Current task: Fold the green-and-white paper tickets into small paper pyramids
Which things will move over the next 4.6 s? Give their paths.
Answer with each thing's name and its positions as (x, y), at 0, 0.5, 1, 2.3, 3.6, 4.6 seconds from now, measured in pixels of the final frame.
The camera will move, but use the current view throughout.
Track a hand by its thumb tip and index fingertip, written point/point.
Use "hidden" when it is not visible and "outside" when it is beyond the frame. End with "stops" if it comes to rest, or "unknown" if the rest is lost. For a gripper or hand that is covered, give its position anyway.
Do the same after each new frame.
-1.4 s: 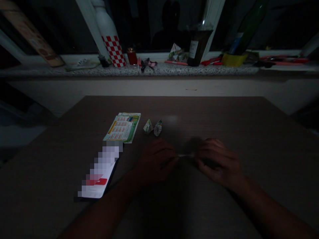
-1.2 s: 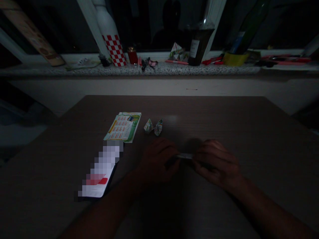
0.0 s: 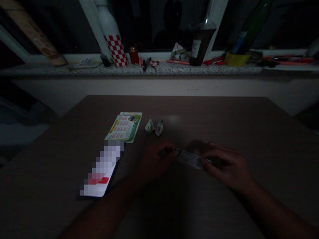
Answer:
green-and-white folded paper ticket: (190, 159) (188, 178) (185, 170) (188, 165) (188, 163) (187, 161)
left hand: (176, 152)/(177, 151) (184, 156)/(181, 158) (185, 159)/(184, 163) (186, 161)/(187, 161) (185, 165)/(191, 163) (181, 156)/(182, 158)
right hand: (203, 160)/(201, 162) (201, 180)/(190, 166) (192, 174)/(192, 173) (197, 162)/(194, 158) (198, 165)/(196, 163) (196, 163)/(192, 159)

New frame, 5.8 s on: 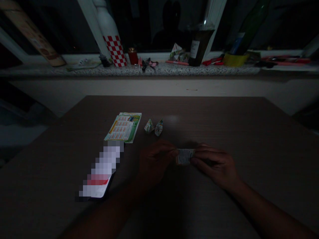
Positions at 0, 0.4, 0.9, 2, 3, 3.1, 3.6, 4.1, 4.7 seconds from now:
green-and-white folded paper ticket: (185, 157) (184, 154) (181, 150) (175, 146) (184, 153) (185, 153) (184, 155) (181, 150) (183, 162)
left hand: (177, 152)/(179, 154) (176, 150)/(177, 152) (171, 145)/(172, 146) (167, 142)/(168, 145) (170, 149)/(173, 149) (172, 150)/(175, 147) (174, 158)/(180, 151) (174, 155)/(172, 135) (172, 170)/(181, 169)
right hand: (192, 161)/(189, 159) (192, 161)/(189, 161) (191, 157)/(189, 159) (183, 152)/(183, 156) (194, 150)/(194, 158) (195, 149)/(195, 157) (193, 150)/(187, 152) (190, 155)/(186, 138) (190, 159)/(183, 153)

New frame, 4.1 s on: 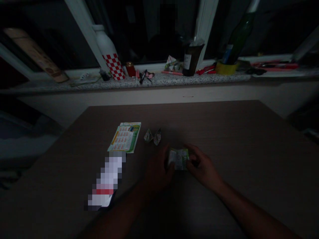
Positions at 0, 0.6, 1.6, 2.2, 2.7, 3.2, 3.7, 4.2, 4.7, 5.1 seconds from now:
green-and-white folded paper ticket: (178, 159) (181, 170) (180, 171) (181, 170) (182, 169) (181, 168) (181, 169) (179, 170) (178, 170) (179, 164)
left hand: (172, 164)/(170, 145) (171, 179)/(179, 177) (172, 178)/(173, 177) (173, 170)/(173, 170) (175, 168)/(172, 169) (175, 168)/(172, 169) (180, 176)/(172, 169) (166, 170)/(163, 170) (165, 172)/(169, 168) (176, 172)/(176, 172)
right hand: (188, 163)/(183, 147) (187, 167)/(181, 161) (185, 179)/(178, 168) (183, 175)/(178, 167) (184, 177)/(177, 165) (184, 179)/(175, 168) (184, 178)/(176, 169) (184, 178)/(176, 168) (185, 181)/(175, 169) (184, 174)/(181, 172)

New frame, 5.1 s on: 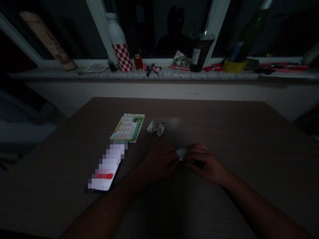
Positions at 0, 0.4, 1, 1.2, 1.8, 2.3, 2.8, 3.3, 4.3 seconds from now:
green-and-white folded paper ticket: (181, 155) (184, 157) (184, 158) (184, 158) (183, 160) (183, 154) (188, 155) (184, 153) (192, 154)
left hand: (178, 162)/(178, 162) (182, 161)/(181, 162) (178, 158)/(178, 158) (177, 158)/(177, 159) (181, 161)/(180, 161) (170, 153)/(170, 148) (180, 158)/(180, 159) (176, 153)/(178, 154) (181, 157)/(182, 159)
right hand: (186, 164)/(183, 163) (187, 164)/(185, 164) (191, 163)/(189, 163) (192, 163)/(189, 162) (189, 165)/(186, 165) (197, 157)/(194, 157) (190, 154)/(190, 154) (193, 151)/(192, 146) (187, 156)/(190, 150)

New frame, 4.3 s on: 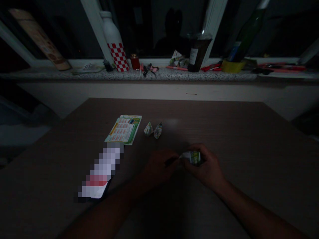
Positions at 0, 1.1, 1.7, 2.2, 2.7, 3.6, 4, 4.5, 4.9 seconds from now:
green-and-white folded paper ticket: (191, 157) (180, 155) (181, 169) (178, 167) (176, 169) (181, 166) (180, 161) (177, 161) (179, 158)
left hand: (179, 161)/(180, 163) (174, 154)/(176, 156) (178, 161)/(179, 163) (173, 150)/(172, 153) (173, 150)/(172, 154) (183, 186)/(184, 165) (184, 175)/(182, 167) (181, 179)/(181, 163) (176, 165)/(174, 156)
right hand: (185, 159)/(188, 153) (191, 154)/(192, 140) (187, 160)/(184, 158) (186, 160)/(186, 165) (185, 164)/(187, 169) (188, 161)/(193, 169) (191, 166)/(184, 162) (188, 167)/(183, 167) (188, 161)/(187, 166)

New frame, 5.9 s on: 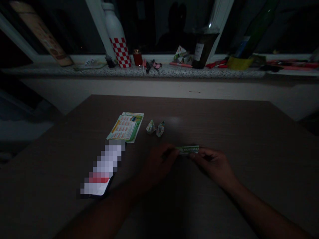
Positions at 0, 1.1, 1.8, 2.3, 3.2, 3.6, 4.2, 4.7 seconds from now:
green-and-white folded paper ticket: (187, 151) (192, 157) (191, 158) (191, 158) (193, 160) (191, 158) (192, 160) (192, 161)
left hand: (178, 151)/(179, 152) (182, 159)/(177, 154) (185, 159)/(182, 148) (186, 158)/(182, 146) (188, 165)/(185, 150) (187, 164)/(184, 147) (187, 164)/(183, 150) (188, 167)/(185, 152)
right hand: (191, 154)/(189, 155) (195, 159)/(200, 168) (194, 159)/(202, 167) (194, 158)/(203, 166) (194, 158)/(198, 149) (189, 164)/(190, 173) (193, 162)/(196, 178) (198, 160)/(201, 174)

